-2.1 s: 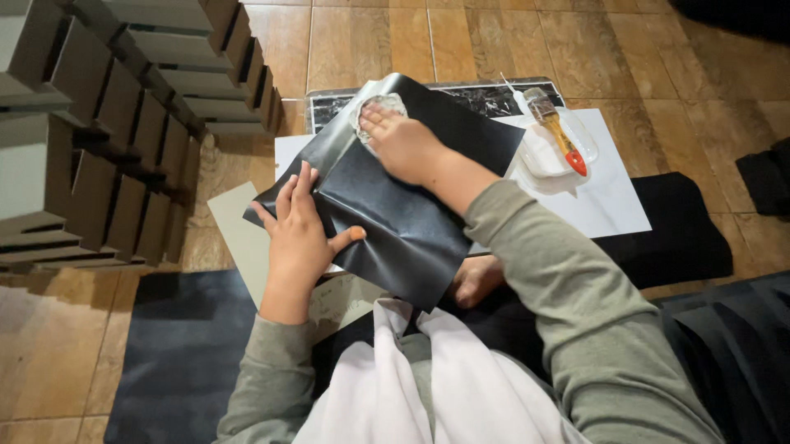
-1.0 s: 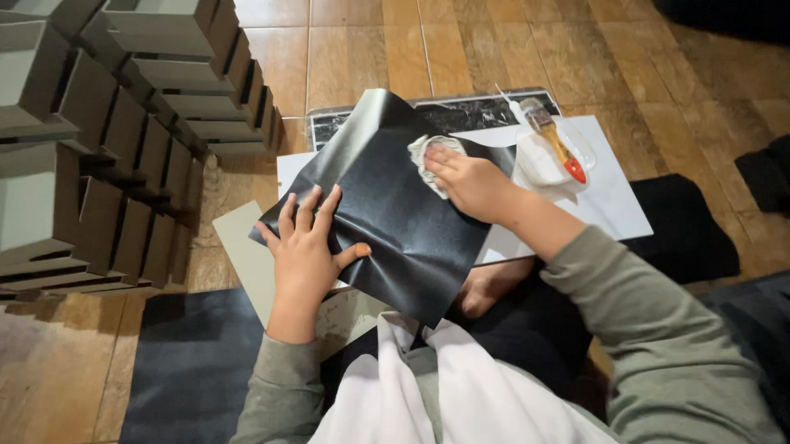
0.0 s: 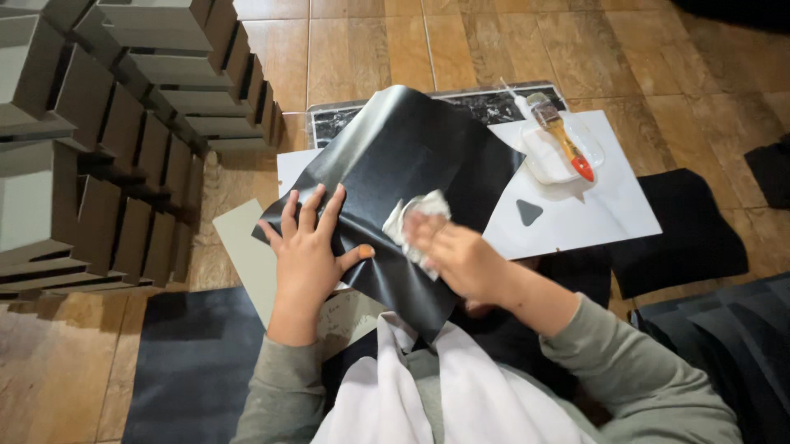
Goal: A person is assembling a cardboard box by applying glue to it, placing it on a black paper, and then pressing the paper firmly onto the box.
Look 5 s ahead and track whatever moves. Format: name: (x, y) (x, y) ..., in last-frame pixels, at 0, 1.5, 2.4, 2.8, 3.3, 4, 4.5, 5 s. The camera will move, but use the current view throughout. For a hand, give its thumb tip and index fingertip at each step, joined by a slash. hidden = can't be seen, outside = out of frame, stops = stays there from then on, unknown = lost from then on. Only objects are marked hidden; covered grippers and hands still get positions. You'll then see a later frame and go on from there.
white patterned cloth: (415, 226) (360, 216) (404, 230) (393, 214) (366, 145) (402, 144) (410, 243) (399, 140)
left hand: (374, 259)/(344, 195) (377, 268)/(300, 195) stops
right hand: (425, 257)/(419, 251) (373, 255)/(353, 239) (420, 253)/(402, 241) (401, 245)/(383, 241) (361, 186)/(354, 167) (407, 171)/(391, 154) (427, 267)/(406, 251) (389, 175)/(378, 169)

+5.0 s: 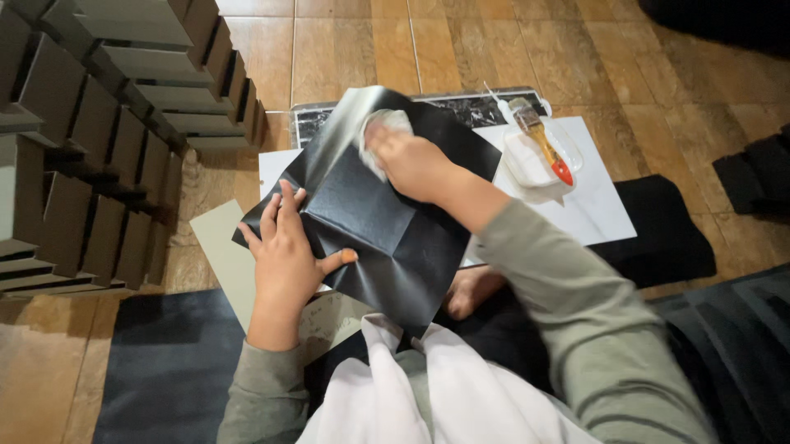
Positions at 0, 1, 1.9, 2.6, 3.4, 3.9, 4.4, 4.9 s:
white patterned cloth: (384, 138) (418, 177) (326, 195) (370, 201) (428, 255) (559, 215) (570, 219) (570, 219)
small gray triangular scraper: (513, 211) (513, 211) (513, 211) (513, 211) (513, 211) (513, 211) (513, 211) (438, 166)
left hand: (359, 264)/(283, 191) (360, 266)/(283, 192) (359, 266)/(281, 191) (359, 267)/(282, 190) (363, 266)/(295, 190) (365, 265)/(291, 192) (361, 263)/(338, 204) (374, 243)/(370, 210)
right hand: (374, 173)/(362, 167) (420, 218)/(404, 197) (343, 208)/(330, 198) (384, 225)/(369, 209) (443, 268)/(431, 268) (572, 218)/(568, 215) (476, 271)/(490, 230) (440, 179)/(442, 184)

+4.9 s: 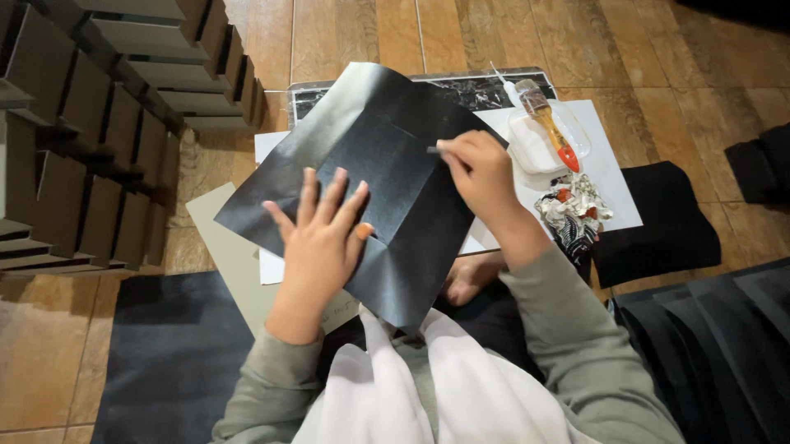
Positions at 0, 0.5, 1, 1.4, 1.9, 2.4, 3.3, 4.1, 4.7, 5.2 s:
small gray triangular scraper: (436, 150) (408, 185) (406, 185) (431, 151) (420, 164) (398, 213) (409, 183) (379, 226) (436, 159) (382, 224)
left hand: (370, 230)/(366, 196) (371, 233)/(366, 195) (371, 233)/(366, 195) (371, 234)/(366, 196) (371, 235)/(366, 196) (374, 243)/(368, 201) (370, 254)/(366, 211) (358, 244)/(366, 211) stops
right hand: (439, 165)/(441, 169) (413, 190)/(427, 211) (407, 198)/(418, 208) (429, 166)/(429, 170) (430, 179)/(427, 180) (414, 223)/(416, 231) (418, 211)/(418, 219) (399, 239)/(396, 238) (446, 183)/(443, 174) (403, 234)/(400, 234)

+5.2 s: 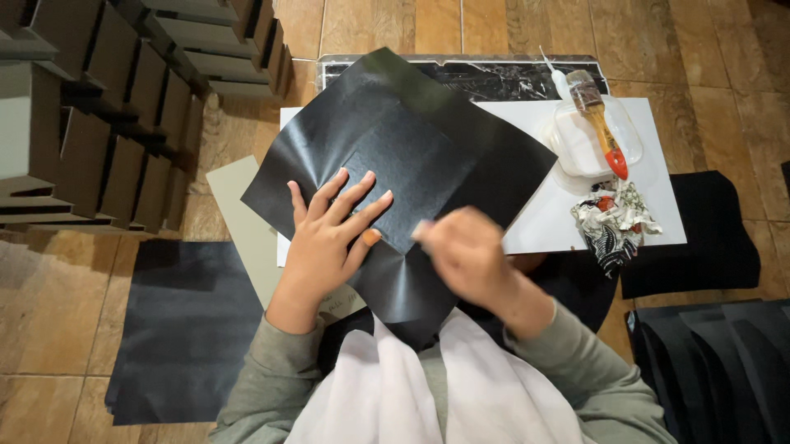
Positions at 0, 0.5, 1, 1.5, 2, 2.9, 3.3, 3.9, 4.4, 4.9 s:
black paper-covered box: (402, 179) (403, 179) (406, 180) (397, 177) (379, 161) (385, 172) stops
small gray triangular scraper: (418, 232) (441, 195) (431, 198) (474, 169) (465, 175) (447, 188) (407, 230) (460, 165) (405, 233) (456, 170)
left hand: (384, 241)/(393, 203) (384, 240)/(393, 205) (385, 242)/(394, 205) (427, 296)/(437, 249) (343, 254)/(339, 209) (397, 234)/(397, 189) (392, 229)/(396, 189) stops
right hand: (431, 233)/(427, 232) (438, 210)/(447, 229) (440, 211)/(438, 211) (481, 171)/(478, 172) (425, 258)/(434, 257) (453, 191)/(451, 209) (417, 219)/(423, 234) (453, 189)/(459, 182) (421, 229)/(417, 228) (449, 192)/(448, 191)

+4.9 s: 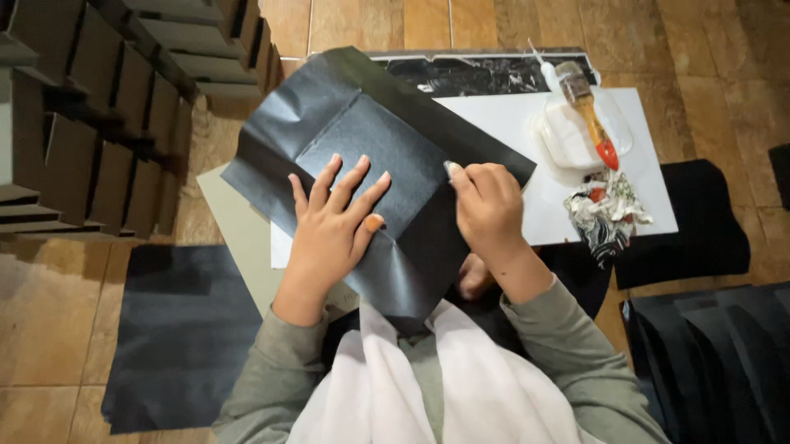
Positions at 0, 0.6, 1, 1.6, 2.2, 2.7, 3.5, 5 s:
small gray triangular scraper: (448, 166) (410, 223) (429, 202) (405, 227) (469, 151) (440, 184) (395, 236) (438, 189)
left hand: (385, 224)/(390, 186) (385, 226)/(389, 188) (385, 226)/(390, 188) (385, 225)/(390, 187) (387, 232)/(395, 195) (358, 266)/(362, 229) (380, 237)/(384, 193) (380, 237)/(382, 191)
right hand: (442, 188)/(441, 188) (419, 231)/(416, 225) (432, 215)/(428, 216) (416, 225)/(414, 234) (470, 163)/(471, 163) (437, 233)/(441, 234) (407, 237)/(402, 233) (437, 205)/(434, 208)

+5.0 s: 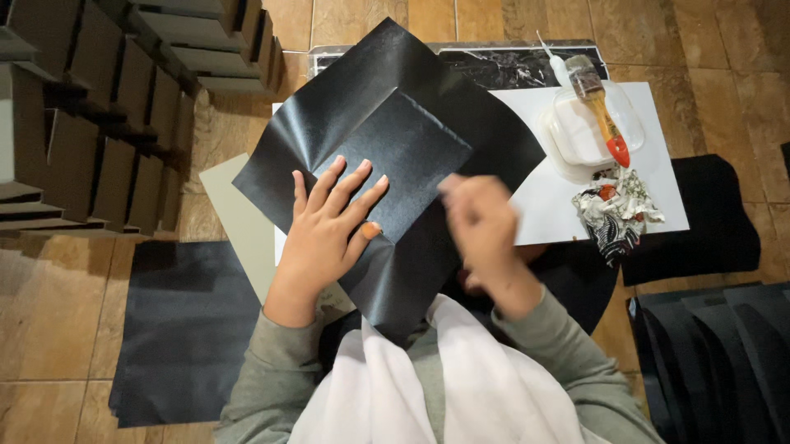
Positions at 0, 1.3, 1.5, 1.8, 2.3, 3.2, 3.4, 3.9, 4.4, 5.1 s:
small gray triangular scraper: (444, 187) (408, 211) (401, 214) (488, 139) (464, 199) (452, 164) (411, 231) (461, 156) (427, 213) (444, 199)
left hand: (385, 236)/(388, 189) (380, 233)/(387, 189) (382, 233)/(388, 190) (383, 236)/(391, 196) (369, 258)/(371, 224) (385, 219)/(385, 178) stops
right hand: (443, 204)/(440, 206) (413, 216)/(421, 228) (412, 221)/(423, 214) (491, 149)/(490, 152) (466, 205)/(467, 206) (454, 190)/(446, 182) (425, 231)/(417, 227) (455, 182)/(457, 175) (436, 219)/(433, 220) (454, 200)/(444, 201)

